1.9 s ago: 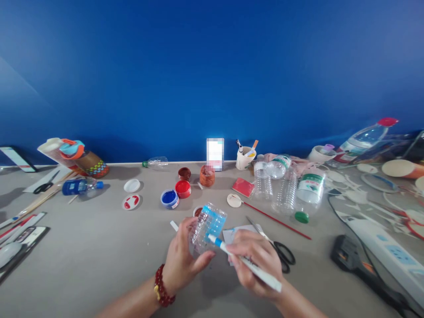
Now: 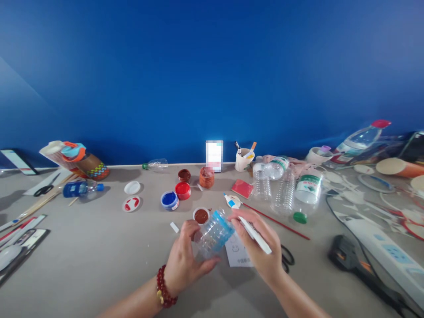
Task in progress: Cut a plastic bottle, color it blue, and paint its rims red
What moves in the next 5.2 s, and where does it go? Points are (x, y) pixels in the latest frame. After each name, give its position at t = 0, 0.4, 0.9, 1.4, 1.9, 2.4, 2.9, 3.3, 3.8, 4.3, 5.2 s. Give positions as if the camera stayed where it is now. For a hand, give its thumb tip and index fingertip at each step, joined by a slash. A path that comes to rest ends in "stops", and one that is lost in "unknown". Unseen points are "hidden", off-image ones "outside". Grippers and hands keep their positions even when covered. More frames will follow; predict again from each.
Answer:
cut clear plastic bottle with blue coloring: (215, 234) (215, 231) (208, 217) (207, 218) (206, 217) (206, 220) stops
white marker with blue tip: (249, 227) (252, 229) (255, 250) (247, 245) (243, 255) (248, 242) (240, 257) (241, 253) (248, 244) (241, 257) (250, 248)
left hand: (217, 256)/(201, 230) (206, 250)/(203, 224) (199, 232)/(195, 224) (199, 233)/(195, 226) (199, 232)/(195, 226) (200, 235)/(194, 225) (201, 237)/(194, 224) (202, 239)/(193, 223) (204, 242)/(194, 225) stops
right hand: (237, 224)/(234, 217) (241, 224)/(237, 220) (249, 243)/(240, 240) (239, 239)/(232, 240) (237, 244)/(230, 246) (239, 235)/(231, 235) (235, 245)/(226, 248) (236, 242)/(227, 243) (239, 238)/(230, 237) (237, 244)/(227, 246) (244, 238)/(234, 238)

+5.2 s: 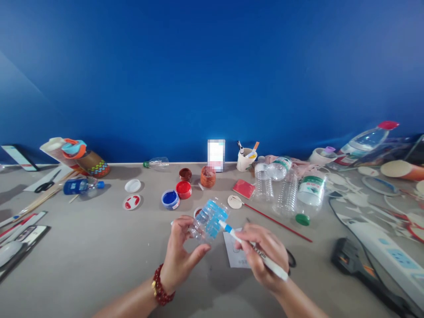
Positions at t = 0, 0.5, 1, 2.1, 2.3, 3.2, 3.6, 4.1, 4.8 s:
left hand: (206, 243)/(194, 224) (205, 243)/(194, 226) (203, 241)/(196, 227) (199, 237)/(197, 226) (198, 236)/(197, 227) (201, 238)/(195, 225) (206, 243)/(194, 224) stops

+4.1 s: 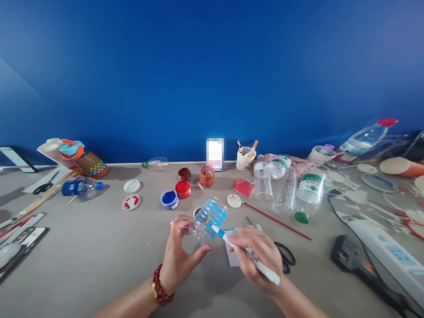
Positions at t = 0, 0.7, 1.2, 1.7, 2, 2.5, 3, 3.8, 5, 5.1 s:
white marker with blue tip: (246, 254) (251, 247) (247, 256) (251, 249) (246, 257) (251, 249) (247, 253) (252, 248) (255, 245) (253, 248)
left hand: (206, 245)/(194, 225) (206, 243)/(193, 225) (207, 242)/(194, 224) (206, 242)/(194, 224) (206, 242)/(194, 224) (206, 242)/(196, 225) (205, 241)/(197, 225) (203, 240)/(199, 228) (201, 241)/(201, 232) (200, 241)/(201, 232)
right hand: (240, 243)/(231, 245) (244, 239)/(234, 239) (240, 243)/(232, 243) (243, 241)/(234, 241) (241, 244)/(231, 246) (243, 240)/(234, 240) (241, 242)/(231, 242) (245, 238)/(235, 239) stops

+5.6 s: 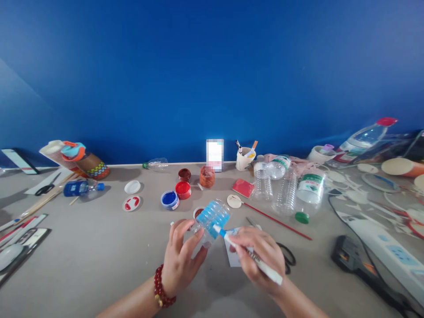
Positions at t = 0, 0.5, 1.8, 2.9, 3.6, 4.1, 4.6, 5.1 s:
white marker with blue tip: (248, 254) (251, 252) (257, 244) (258, 242) (258, 246) (257, 248) (256, 251) (256, 252)
left hand: (199, 241)/(202, 232) (197, 241)/(205, 235) (197, 244)/(202, 237) (195, 242)/(201, 238) (196, 242)/(198, 235) (198, 240)/(196, 232) (199, 241)/(194, 232) (201, 241)/(191, 229)
right hand: (243, 242)/(233, 244) (244, 240)/(234, 242) (248, 235)/(239, 234) (251, 234)/(242, 235) (249, 234)/(240, 234) stops

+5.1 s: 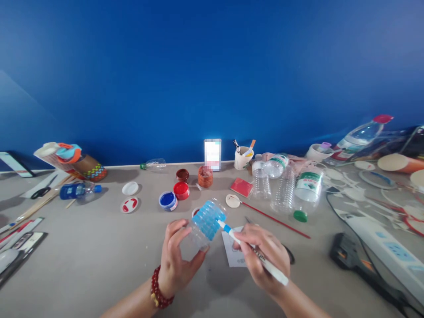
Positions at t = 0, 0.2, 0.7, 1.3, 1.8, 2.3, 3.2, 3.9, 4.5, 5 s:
white marker with blue tip: (253, 252) (253, 250) (252, 251) (248, 257) (243, 265) (246, 267) (248, 265) (248, 263) (246, 268) (254, 267)
left hand: (198, 241)/(188, 230) (199, 242)/(187, 228) (201, 244)/(188, 226) (203, 246)/(189, 226) (204, 245)/(190, 226) (202, 245)/(189, 225) (186, 227)/(197, 225) (181, 224)/(198, 229) (197, 241)/(186, 218) (195, 241)/(202, 231)
right hand: (245, 237)/(236, 237) (246, 236)/(238, 237) (245, 236)/(236, 237) (240, 246)/(229, 248) (236, 253)/(224, 256) (239, 257)/(228, 260) (242, 254)/(232, 258) (242, 250)/(232, 255) (240, 258)/(228, 261) (247, 254)/(236, 257)

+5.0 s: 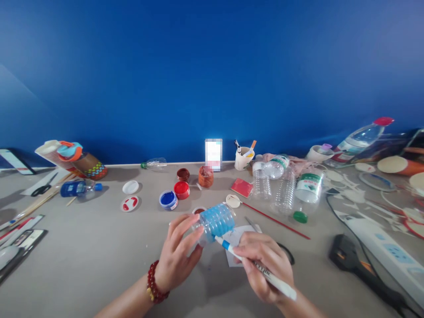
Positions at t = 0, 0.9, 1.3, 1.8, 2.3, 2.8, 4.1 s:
cut clear plastic bottle with blue coloring: (215, 223) (211, 222) (208, 221) (209, 222) (209, 222) (207, 220) (203, 214)
white marker with blue tip: (255, 267) (253, 272) (251, 273) (251, 261) (248, 266) (249, 260) (261, 239)
left hand: (195, 241)/(203, 230) (195, 238)/(197, 226) (202, 244)/(190, 221) (204, 245)/(190, 223) (203, 243)/(191, 225) (203, 243)/(189, 222) (184, 217)/(202, 222)
right hand: (248, 254)/(237, 257) (249, 260)/(236, 262) (245, 259)/(232, 260) (243, 253)/(231, 253) (243, 251)/(233, 253) (244, 246)/(233, 247) (256, 246)/(251, 229)

